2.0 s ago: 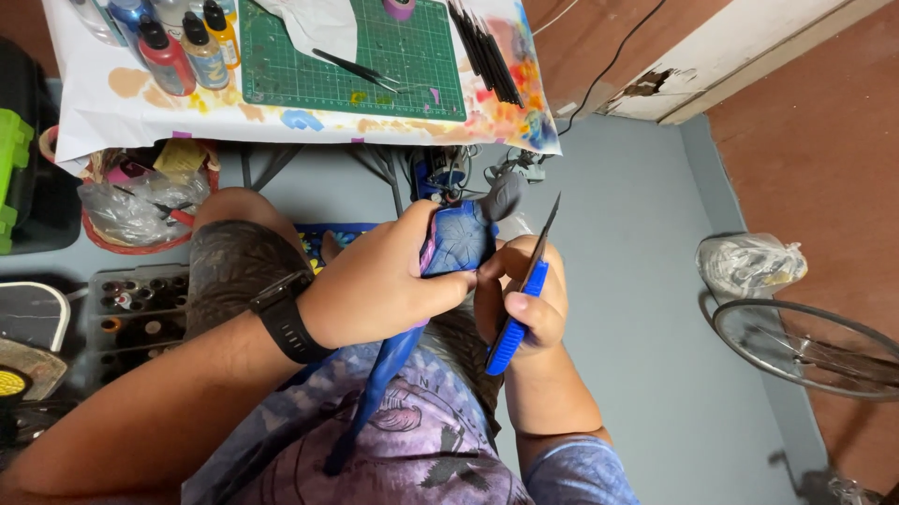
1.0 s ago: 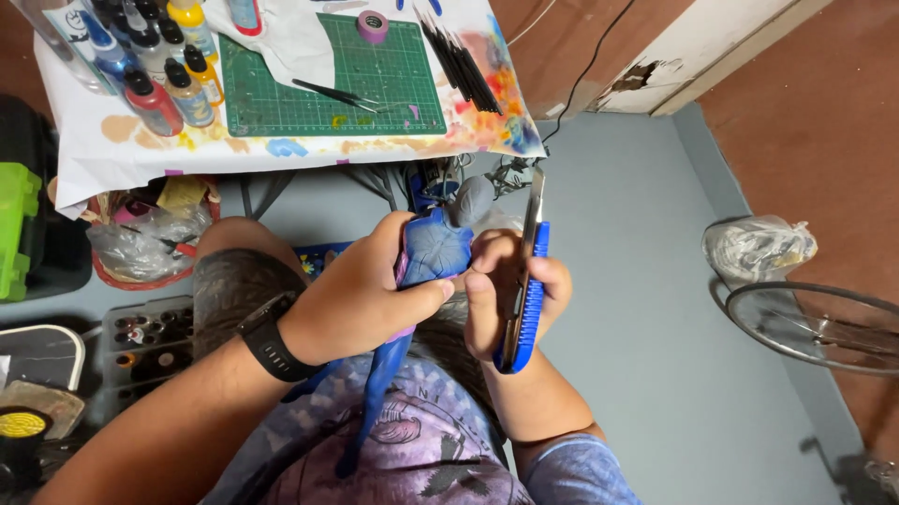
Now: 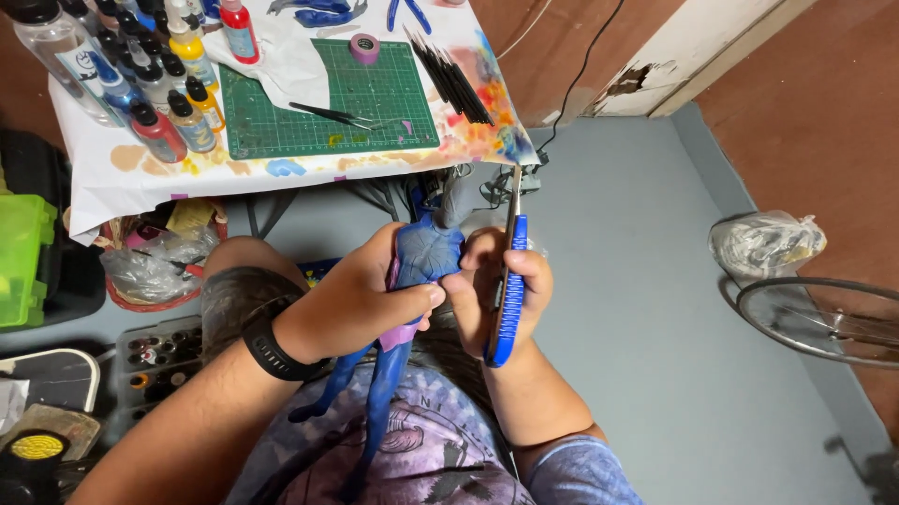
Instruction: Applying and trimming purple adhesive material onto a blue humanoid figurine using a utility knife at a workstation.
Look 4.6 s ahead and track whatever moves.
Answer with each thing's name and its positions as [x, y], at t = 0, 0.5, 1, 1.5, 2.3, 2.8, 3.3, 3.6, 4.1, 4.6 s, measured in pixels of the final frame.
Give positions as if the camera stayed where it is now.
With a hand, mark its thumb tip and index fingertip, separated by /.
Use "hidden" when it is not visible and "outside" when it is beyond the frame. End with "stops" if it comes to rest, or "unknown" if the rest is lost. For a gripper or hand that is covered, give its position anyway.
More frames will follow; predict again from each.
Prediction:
blue humanoid figurine: [407, 302] [404, 293] [401, 276] [381, 258] [398, 244] [397, 240] [396, 240] [395, 242] [389, 250] [388, 246]
blue utility knife: [510, 278] [500, 267] [493, 253] [491, 280] [474, 297] [473, 296] [475, 295] [473, 298] [465, 305] [464, 301]
left hand: [437, 292]/[428, 241] [445, 275]/[445, 255] [425, 246]/[427, 237] [383, 212]/[394, 208] [408, 261]/[405, 209] [397, 253]/[397, 211] [396, 253]/[396, 213] [383, 237]/[392, 207] [385, 221]/[402, 212] [383, 216]/[398, 200]
right hand: [449, 280]/[508, 263] [444, 265]/[499, 240] [455, 240]/[488, 214] [461, 274]/[486, 239] [433, 305]/[471, 258] [430, 305]/[468, 260] [431, 304]/[468, 257] [427, 307]/[468, 260] [423, 312]/[461, 267] [420, 307]/[457, 263]

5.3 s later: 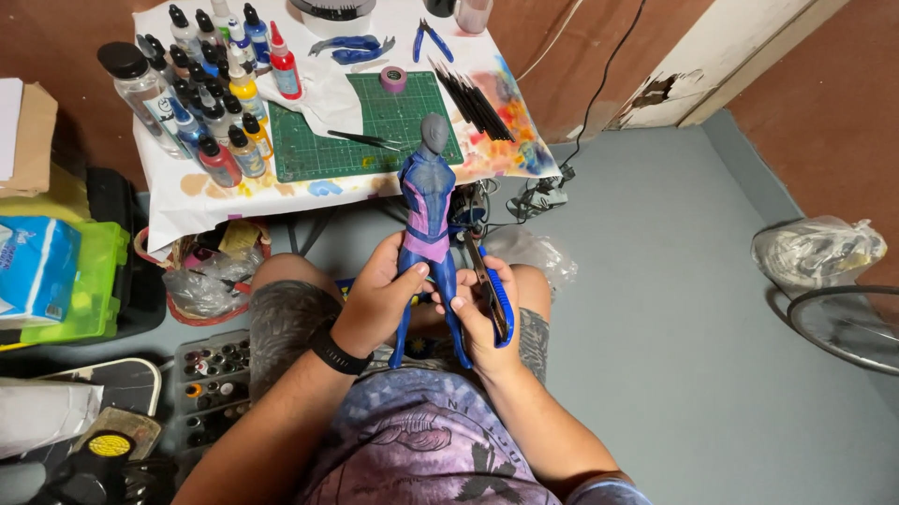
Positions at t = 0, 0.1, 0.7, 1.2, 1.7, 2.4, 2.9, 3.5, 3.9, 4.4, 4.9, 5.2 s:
blue humanoid figurine: [426, 238] [425, 239] [354, 202] [342, 148] [342, 92] [354, 105] [359, 92] stops
blue utility knife: [496, 295] [495, 295] [481, 216] [443, 105] [454, 109] stops
purple tape roll: [393, 79] [393, 79] [393, 79] [393, 79] [393, 79] [398, 82] [421, 108] [416, 155] [426, 167] [422, 176] [431, 185] [435, 188]
left hand: [428, 263]/[429, 229] [427, 263]/[428, 229] [354, 228]/[349, 201] [343, 175]/[339, 153] [347, 115]/[335, 110] [355, 122]/[343, 121] [383, 136]/[373, 118] [428, 185]/[414, 166] [432, 191]/[425, 177] [434, 190]/[418, 198] [429, 204]/[422, 209] [431, 206]/[425, 212]
right hand: [453, 300]/[488, 259] [451, 299]/[488, 259] [457, 214]/[469, 181] [445, 101]/[431, 100] [460, 98]/[439, 94] [409, 101]/[404, 89] [432, 128]/[427, 123] [435, 173]/[428, 169] [449, 175]/[445, 163] [445, 181]/[446, 184] [444, 204]/[450, 181] [446, 204]/[446, 201]

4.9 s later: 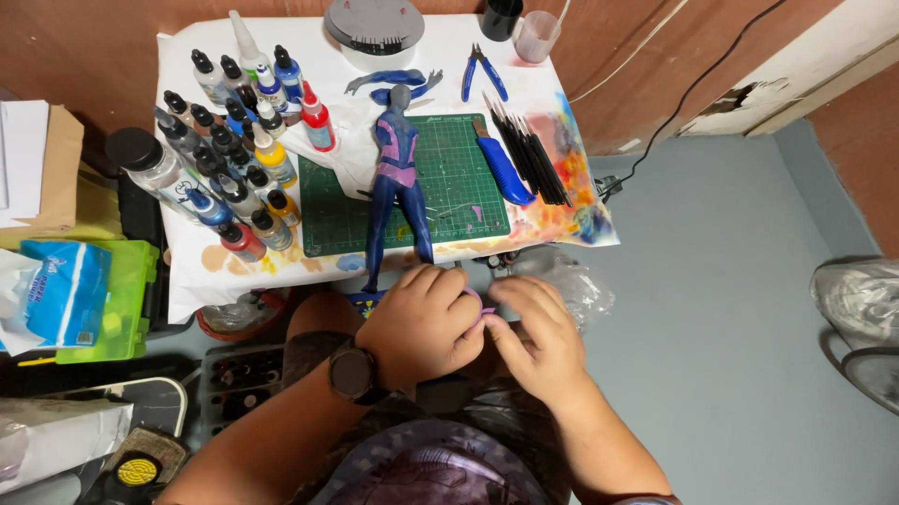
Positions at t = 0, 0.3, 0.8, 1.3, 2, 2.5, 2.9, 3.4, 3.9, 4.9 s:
blue humanoid figurine: [396, 168] [396, 168] [396, 168] [396, 168] [396, 168] [396, 168] [394, 170] [391, 162] [479, 317] [474, 403]
purple tape roll: [471, 299] [475, 301] [464, 276] [460, 229] [456, 180] stops
small piece of purple tape: hidden hidden hidden [534, 260] [523, 269] [515, 283] [529, 274] [519, 277] [525, 328] [501, 418]
left hand: [466, 315]/[459, 318] [469, 316]/[461, 322] [464, 278]/[448, 291] [456, 187]/[445, 181] [510, 267]/[516, 262] [505, 285]/[509, 281] [397, 201]/[376, 186] [382, 210]/[360, 165] [468, 364]/[459, 321] [481, 413]/[479, 350]
right hand: [484, 315]/[493, 290] [486, 320]/[487, 314] [516, 353]/[514, 341] [553, 284]/[534, 260] [551, 294]/[520, 262] [511, 287]/[513, 287] [531, 280]/[528, 285] [523, 282]/[521, 283] [494, 356]/[530, 336] [510, 423]/[506, 422]

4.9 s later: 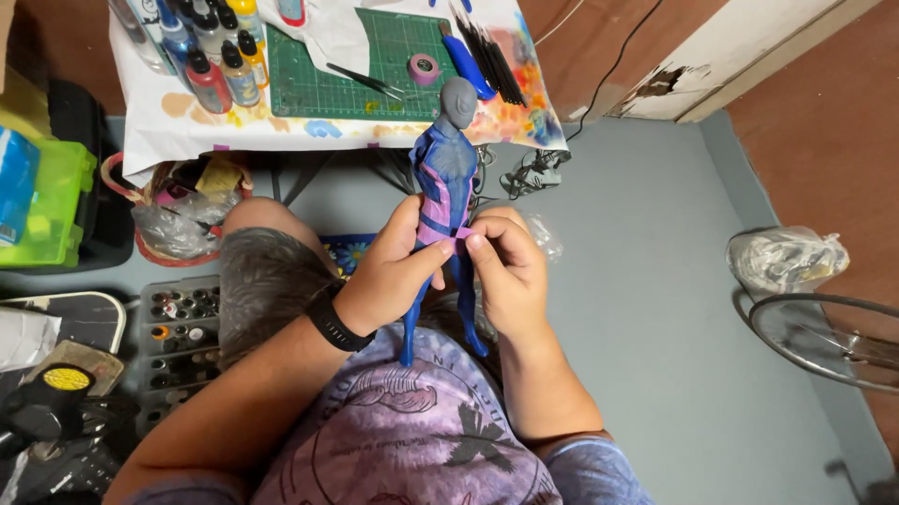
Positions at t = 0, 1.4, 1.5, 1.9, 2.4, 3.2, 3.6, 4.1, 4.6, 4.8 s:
blue humanoid figurine: [440, 229] [445, 236] [445, 236] [447, 236] [447, 235] [455, 242] stops
left hand: [446, 243]/[445, 195] [448, 252]/[437, 205] [449, 252]/[438, 205] [452, 257]/[442, 210] [449, 253]/[449, 210] [457, 256]/[455, 212] [453, 259]/[450, 214] stops
right hand: [472, 235]/[469, 239] [463, 233]/[467, 249] [462, 232]/[468, 249] [463, 237]/[479, 244] [454, 239]/[481, 232] [466, 248]/[492, 227] [468, 250]/[492, 230] [464, 255]/[490, 235] [456, 258]/[467, 196] [456, 256]/[466, 195]

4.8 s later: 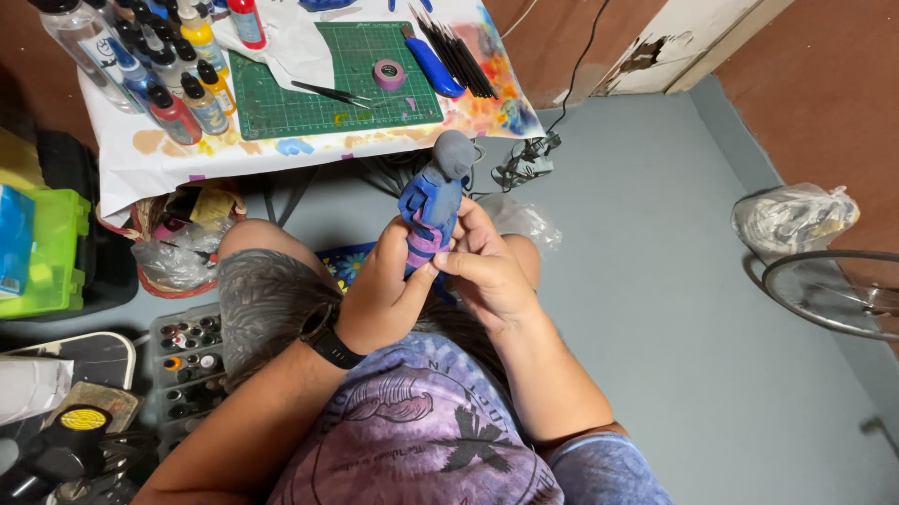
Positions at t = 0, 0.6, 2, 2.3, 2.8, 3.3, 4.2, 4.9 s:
blue humanoid figurine: [427, 244] [425, 243] [420, 243] [415, 237] [327, 129] [346, 78] [403, 126] [426, 136]
blue utility knife: [433, 65] [433, 65] [433, 65] [433, 65] [433, 65] [427, 43] [560, 104] [539, 161]
left hand: [432, 259]/[420, 213] [431, 258]/[418, 214] [425, 256]/[414, 209] [418, 251]/[405, 207] [332, 140]/[325, 108] [349, 88]/[346, 53] [401, 129]/[396, 99] [429, 140]/[426, 109]
right hand: [434, 258]/[438, 196] [433, 258]/[435, 204] [439, 247]/[437, 215] [425, 249]/[426, 212] [463, 116]/[464, 103] [445, 82]/[442, 50] [551, 154]/[592, 122] [541, 188]/[551, 162]

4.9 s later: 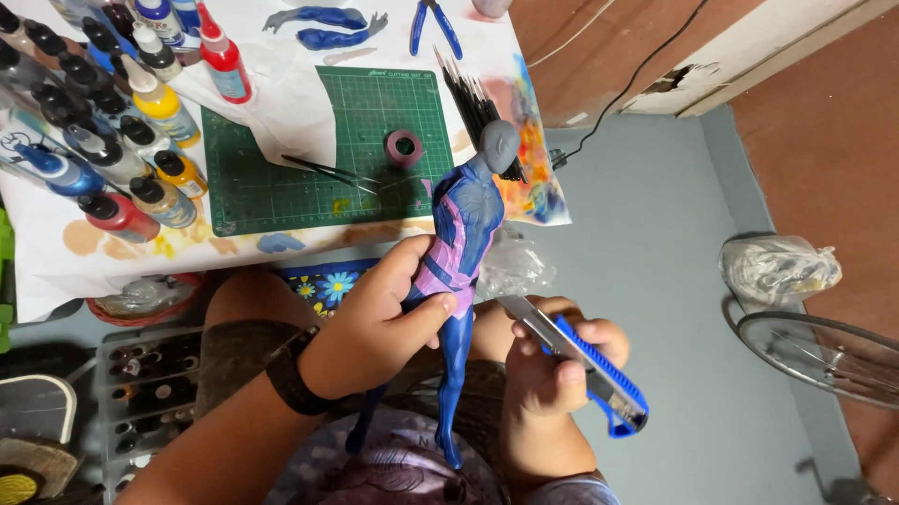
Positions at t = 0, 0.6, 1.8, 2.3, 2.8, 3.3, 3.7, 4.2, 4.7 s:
blue humanoid figurine: [444, 281] [457, 289] [461, 296] stops
blue utility knife: [583, 365] [537, 395] [530, 402] [532, 402] [536, 404] [557, 387] [581, 375] [582, 378] [589, 378]
left hand: [449, 297]/[446, 237] [465, 310]/[470, 274] [467, 315]/[475, 284] [470, 316]/[474, 284] [470, 316]/[476, 285] [462, 316]/[476, 298] stops
right hand: [574, 369]/[588, 333] [511, 379]/[533, 349] [507, 381]/[527, 354] [508, 383]/[529, 354] [509, 383]/[530, 354] [526, 370]/[532, 337] [542, 353]/[539, 326] [543, 355]/[541, 330] [548, 359]/[545, 331]

